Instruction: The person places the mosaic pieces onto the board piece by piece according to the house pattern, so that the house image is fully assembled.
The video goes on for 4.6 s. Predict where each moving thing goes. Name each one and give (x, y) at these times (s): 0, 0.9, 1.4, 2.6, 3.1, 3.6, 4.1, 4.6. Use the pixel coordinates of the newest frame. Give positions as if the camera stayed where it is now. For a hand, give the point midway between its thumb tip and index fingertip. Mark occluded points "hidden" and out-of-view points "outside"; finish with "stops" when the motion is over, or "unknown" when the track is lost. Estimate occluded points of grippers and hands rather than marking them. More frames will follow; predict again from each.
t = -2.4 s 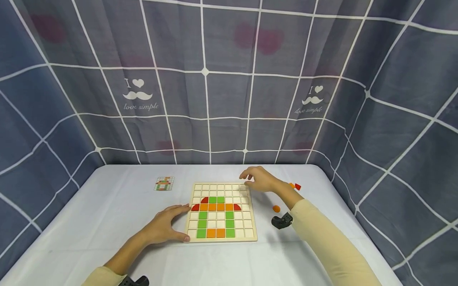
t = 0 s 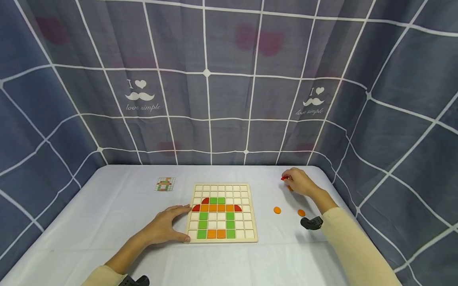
red quarter-circle mosaic piece: (284, 178) (255, 184) (238, 193) (229, 201) stops
right hand: (283, 181) (253, 186) (234, 197) (226, 204) (235, 197) (266, 182) (289, 186) (291, 191)

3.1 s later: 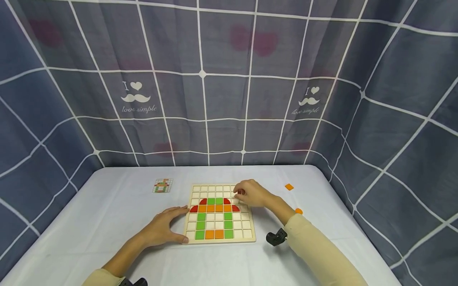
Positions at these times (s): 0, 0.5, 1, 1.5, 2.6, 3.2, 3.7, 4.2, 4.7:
orange square mosaic piece: (289, 187) (289, 187) (289, 187) (289, 187) (257, 184) (230, 189) (218, 194) stops
right hand: (233, 197) (263, 181) (286, 186) (288, 190) (257, 184) (228, 190) (215, 194) stops

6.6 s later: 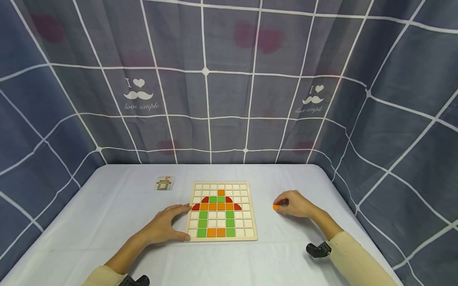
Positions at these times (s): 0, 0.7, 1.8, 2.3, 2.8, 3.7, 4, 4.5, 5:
orange round mosaic piece: (276, 207) (253, 189) (221, 186) stops
orange round mosaic piece: (301, 211) (301, 211) (301, 211) (301, 211) (301, 211) (301, 211) (301, 211) (299, 209) (280, 195)
right hand: (274, 211) (250, 191) (217, 187) (222, 186) (239, 183) (290, 202) (297, 214) (296, 213) (278, 198)

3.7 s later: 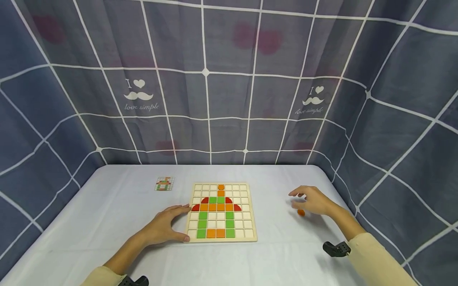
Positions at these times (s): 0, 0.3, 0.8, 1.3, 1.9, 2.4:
orange round mosaic piece: (301, 212) (301, 212) (299, 210) (280, 196) (248, 188) (231, 185)
right hand: (290, 202) (297, 215) (296, 214) (278, 199) (245, 190) (228, 186)

